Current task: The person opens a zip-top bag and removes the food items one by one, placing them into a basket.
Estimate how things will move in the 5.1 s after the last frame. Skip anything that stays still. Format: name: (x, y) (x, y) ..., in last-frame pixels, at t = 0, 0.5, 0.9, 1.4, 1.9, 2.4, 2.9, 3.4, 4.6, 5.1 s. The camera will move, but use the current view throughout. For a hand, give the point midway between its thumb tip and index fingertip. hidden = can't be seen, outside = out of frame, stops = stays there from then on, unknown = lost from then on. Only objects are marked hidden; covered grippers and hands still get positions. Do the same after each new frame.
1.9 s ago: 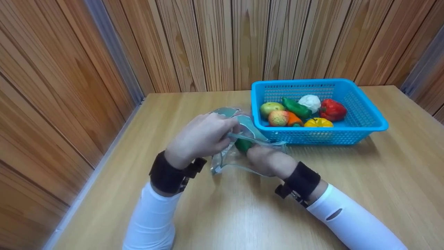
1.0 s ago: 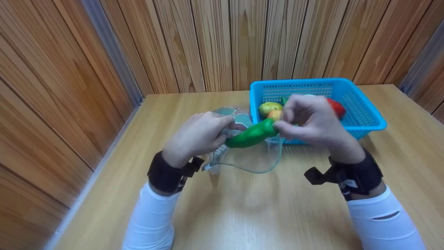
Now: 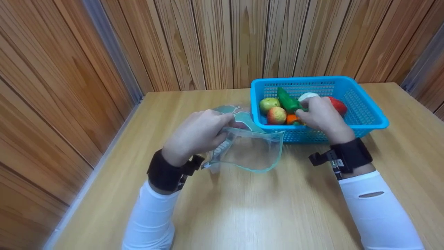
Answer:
clear zip-top bag: (245, 139) (244, 138) (240, 133) (245, 140) (245, 134) (236, 133) (234, 135) (240, 144) (243, 140) (242, 139)
purple eggplant: hidden hidden hidden hidden hidden (225, 156) (232, 148) (257, 126) (268, 106) (265, 106)
left hand: (233, 131) (234, 128) (239, 127) (245, 131) (241, 131) (237, 127) (232, 124) (225, 120) (231, 131) (232, 134)
right hand: (302, 109) (273, 124) (236, 154) (234, 166) (231, 155) (237, 157) (249, 149) (292, 125) (280, 122) (269, 122)

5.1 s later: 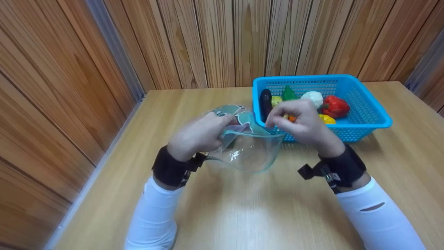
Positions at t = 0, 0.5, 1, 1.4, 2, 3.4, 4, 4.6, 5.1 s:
clear zip-top bag: (244, 138) (253, 137) (250, 140) (250, 142) (249, 144) (256, 144) (256, 146) (252, 144) (248, 148)
dark green avocado: (235, 144) (235, 144) hidden hidden hidden (319, 91) (311, 109) stops
left hand: (234, 132) (255, 133) (253, 140) (244, 147) (243, 137) (238, 140) (240, 140) (242, 137) (246, 143)
right hand: (271, 121) (244, 148) (241, 154) (244, 154) (239, 156) (316, 84) (305, 97) (236, 153) (235, 166)

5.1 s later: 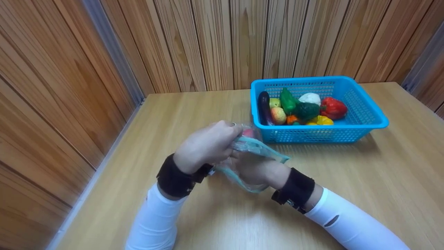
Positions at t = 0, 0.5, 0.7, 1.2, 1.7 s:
clear zip-top bag: (246, 149) (247, 144) (245, 141) (240, 159) (252, 152)
red bell pepper: hidden (233, 158) (238, 158) (253, 140) (290, 88)
left hand: (244, 145) (238, 142) (237, 140) (232, 131) (235, 137)
right hand: (234, 168) (240, 162) (245, 158) (271, 138) (306, 90)

